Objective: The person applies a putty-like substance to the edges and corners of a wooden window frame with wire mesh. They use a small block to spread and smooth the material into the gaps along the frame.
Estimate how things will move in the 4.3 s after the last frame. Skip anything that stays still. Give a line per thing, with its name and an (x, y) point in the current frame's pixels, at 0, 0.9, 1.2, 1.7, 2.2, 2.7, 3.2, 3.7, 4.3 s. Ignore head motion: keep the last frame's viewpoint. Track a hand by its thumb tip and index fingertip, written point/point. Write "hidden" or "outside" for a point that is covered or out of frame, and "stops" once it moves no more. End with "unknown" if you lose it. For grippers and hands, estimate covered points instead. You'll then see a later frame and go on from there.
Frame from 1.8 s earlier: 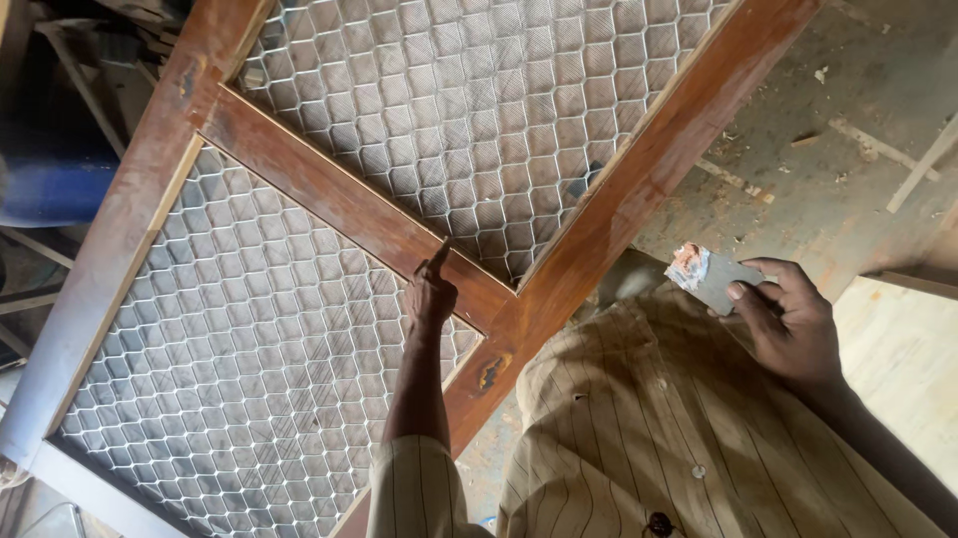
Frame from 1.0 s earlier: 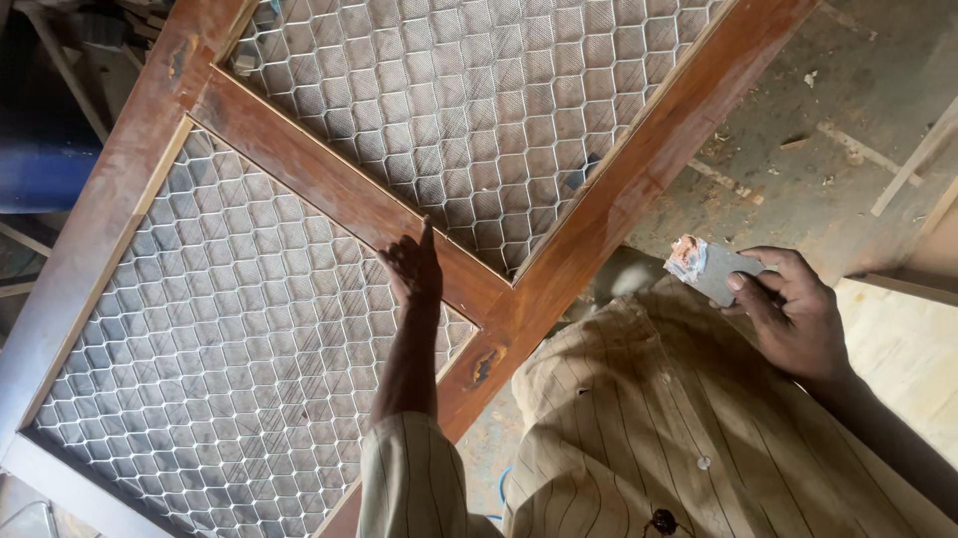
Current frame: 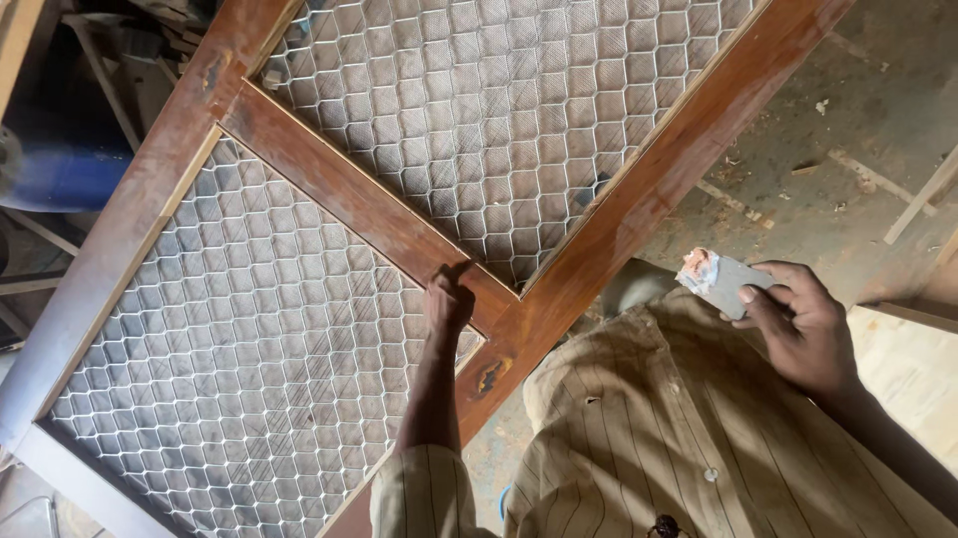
small gray scraper plate with putty: (726, 282) (562, 343) (516, 348) (516, 335) (466, 325) (433, 490) (460, 485) (474, 484) (467, 476)
left hand: (454, 286)/(457, 249) (510, 412)/(498, 369) (502, 428)/(461, 382) (508, 418)/(468, 361) (412, 517)/(391, 490) (369, 526)/(358, 497) (375, 501)/(368, 475) (360, 487)/(367, 468) (366, 497)/(362, 471)
right hand: (749, 295)/(754, 268) (587, 346)/(582, 322) (534, 349)/(519, 324) (530, 335)/(512, 311) (482, 333)/(477, 315) (441, 509)/(442, 481) (467, 503)/(468, 469) (483, 501)/(481, 469) (476, 493)/(476, 462)

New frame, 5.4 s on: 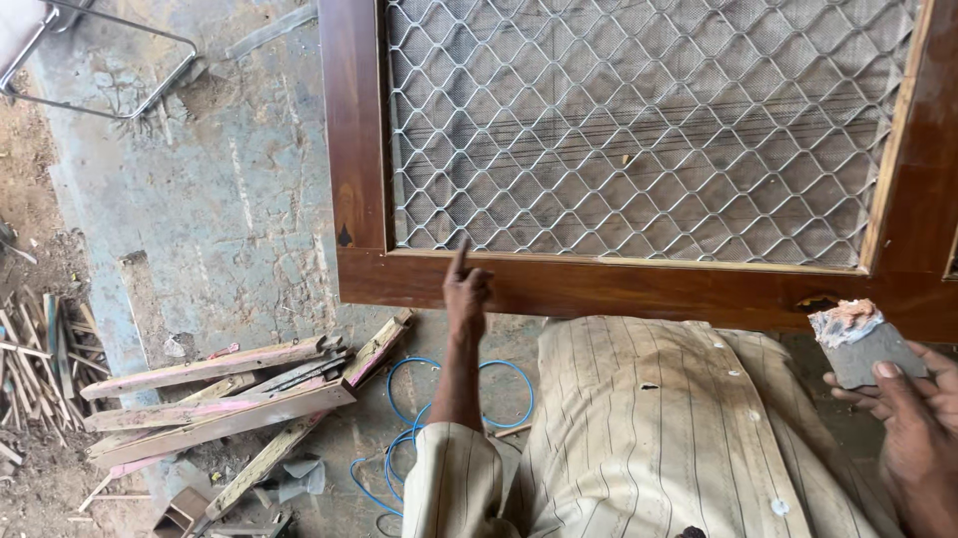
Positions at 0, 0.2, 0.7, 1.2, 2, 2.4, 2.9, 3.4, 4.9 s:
small gray scraper plate with putty: (865, 345) (853, 345) (790, 360) (796, 343) (790, 360) (778, 340) (776, 339) (776, 340) (406, 355)
left hand: (488, 274)/(469, 236) (409, 284)/(393, 235) (366, 278)/(387, 244) (352, 275)/(374, 259) (374, 254)/(380, 253) (379, 276)/(385, 253) (378, 278)/(391, 247) (372, 270)/(389, 247) (346, 370)/(360, 335)
right hand: (885, 360)/(890, 346) (872, 361)/(875, 347) (806, 374)/(813, 359) (806, 355)/(817, 339) (806, 381)/(813, 368) (794, 353)/(800, 333) (788, 354)/(798, 332) (789, 359)/(806, 332) (415, 370)/(428, 334)

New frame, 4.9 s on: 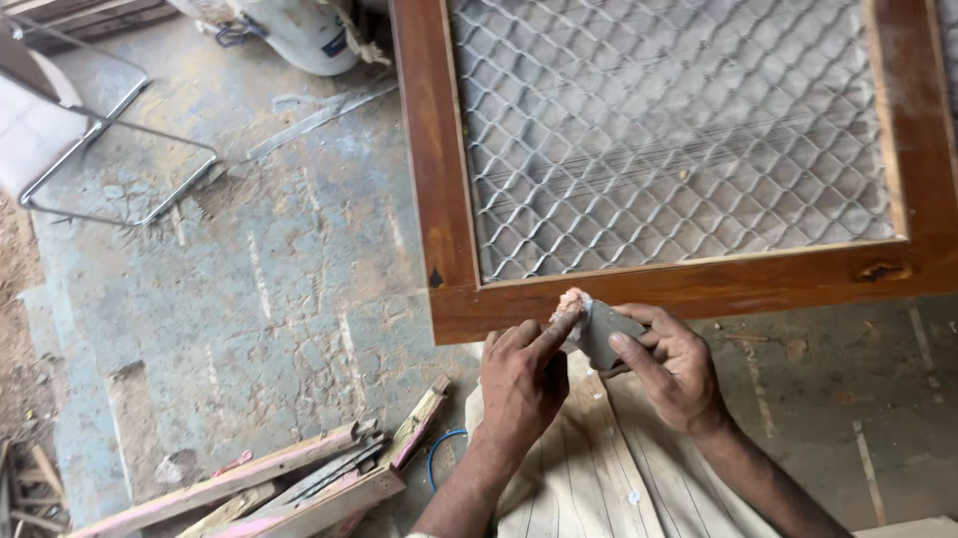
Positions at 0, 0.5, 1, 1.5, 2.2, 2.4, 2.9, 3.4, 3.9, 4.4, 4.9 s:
small gray scraper plate with putty: (603, 330) (535, 284) (478, 238) (488, 385) (476, 413) (422, 349) (378, 284) (413, 281) (422, 262) (427, 270) (417, 269)
left hand: (556, 350)/(580, 304) (427, 344)/(433, 314) (292, 323)/(300, 301) (279, 195)/(299, 184) (397, 72)/(419, 66) (418, 69)/(442, 67) (441, 96)/(463, 101) (437, 72)/(463, 89) (431, 91)/(456, 97) (428, 78)/(456, 92) (437, 79)/(464, 86)
right hand: (622, 339)/(618, 307) (552, 298)/(555, 271) (483, 252)/(499, 229) (479, 402)/(495, 400) (457, 420)/(465, 418) (394, 363)/(405, 368) (357, 290)/(365, 304) (387, 288)/(399, 304) (404, 267)/(417, 283) (408, 276)/(419, 292) (396, 276)/(409, 289)

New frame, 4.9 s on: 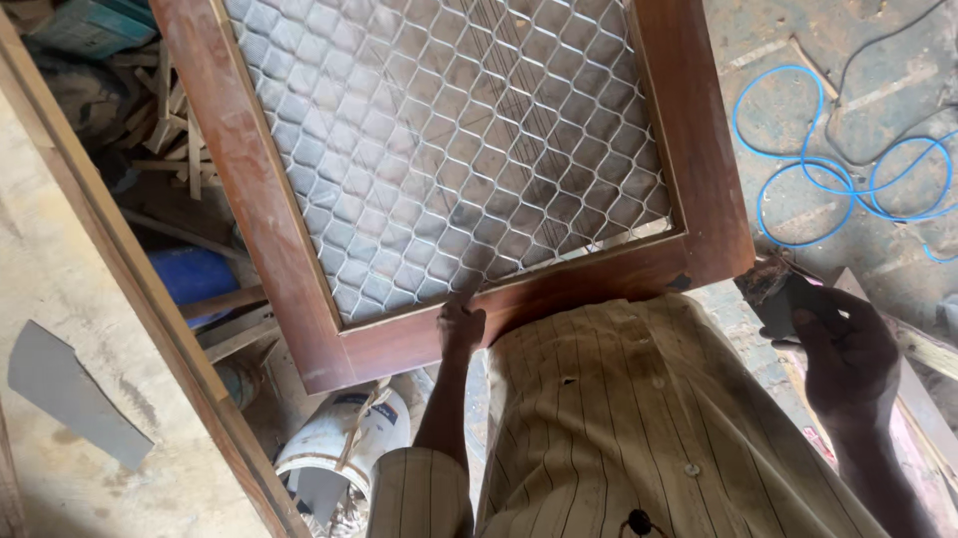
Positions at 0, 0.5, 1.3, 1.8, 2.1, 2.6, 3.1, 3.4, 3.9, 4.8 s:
small gray scraper plate with putty: (780, 296) (772, 293) (717, 273) (693, 283) (721, 258) (695, 294) (667, 331) (671, 338) (692, 353) (667, 348)
left hand: (477, 308)/(474, 280) (491, 317)/(476, 285) (632, 315)/(670, 249) (628, 326)/(661, 268) (514, 342)/(509, 296) (357, 368)/(345, 324) (337, 365)/(345, 320) (331, 361)/(344, 322) (322, 363)/(331, 334) (337, 369)/(344, 319)
right hand: (804, 319)/(815, 301) (795, 313)/(800, 294) (736, 289)/(733, 261) (711, 298)/(711, 267) (748, 277)/(750, 257) (718, 316)/(721, 299) (686, 354)/(691, 338) (687, 360)/(695, 346) (708, 379)/(719, 368) (683, 368)/(693, 352)

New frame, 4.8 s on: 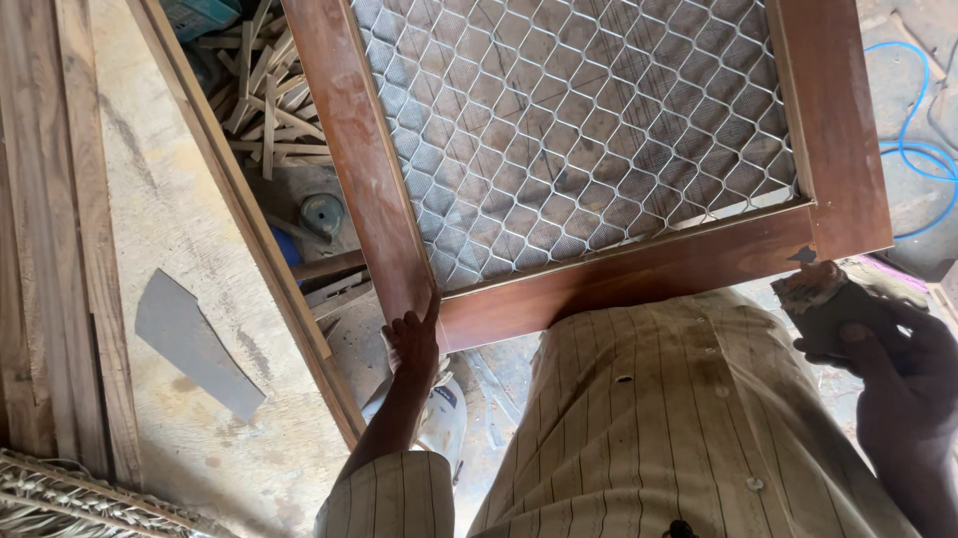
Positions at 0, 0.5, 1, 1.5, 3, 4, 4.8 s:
small gray scraper plate with putty: (829, 308) (871, 315) (864, 302) (840, 307) (807, 268) (894, 247) outside
left hand: (424, 339)/(434, 288) (420, 318)/(433, 290) (427, 322)/(435, 292) (428, 344)/(433, 301) (459, 327)/(423, 290) (833, 295)/(897, 214) outside
right hand: (854, 328)/(862, 312) (893, 346)/(907, 327) (895, 325)/(895, 312) (877, 325)/(877, 313) (837, 287)/(843, 264) (928, 260)/(912, 236) outside

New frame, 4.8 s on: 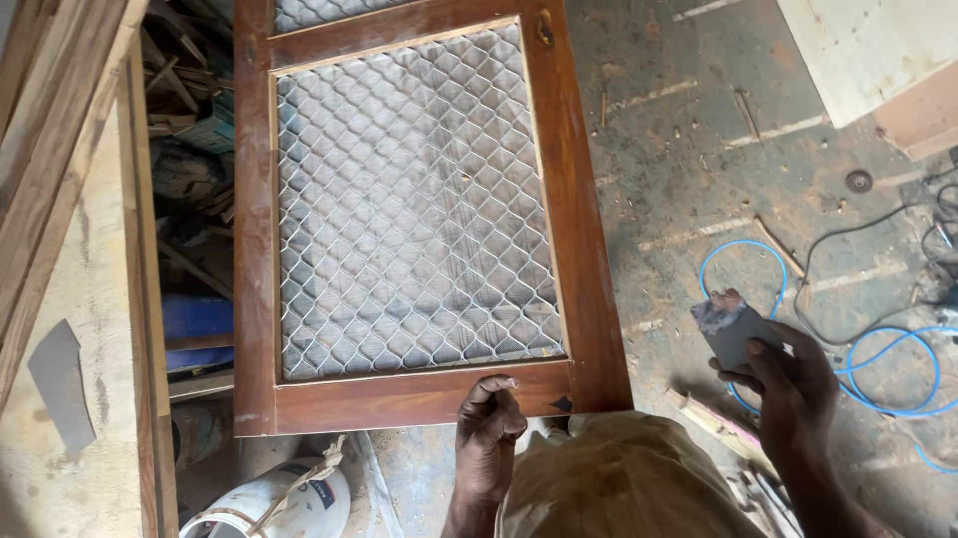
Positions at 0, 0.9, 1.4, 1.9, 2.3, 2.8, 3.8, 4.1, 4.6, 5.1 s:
small gray scraper plate with putty: (733, 332) (912, 123) (809, 16) outside outside outside outside outside outside outside
left hand: (515, 415)/(512, 384) (663, 222)/(644, 196) (588, 190)/(561, 177) (448, 44)/(428, 33) (441, 22)/(421, 28) (434, 33)/(415, 54) (444, 50)/(417, 53) (439, 32)/(405, 40) (435, 62)/(417, 60) (440, 70)/(423, 63)
right hand: (754, 350)/(758, 326) (941, 130)/(934, 112) (845, 5)/(826, 9) outside outside outside outside stops

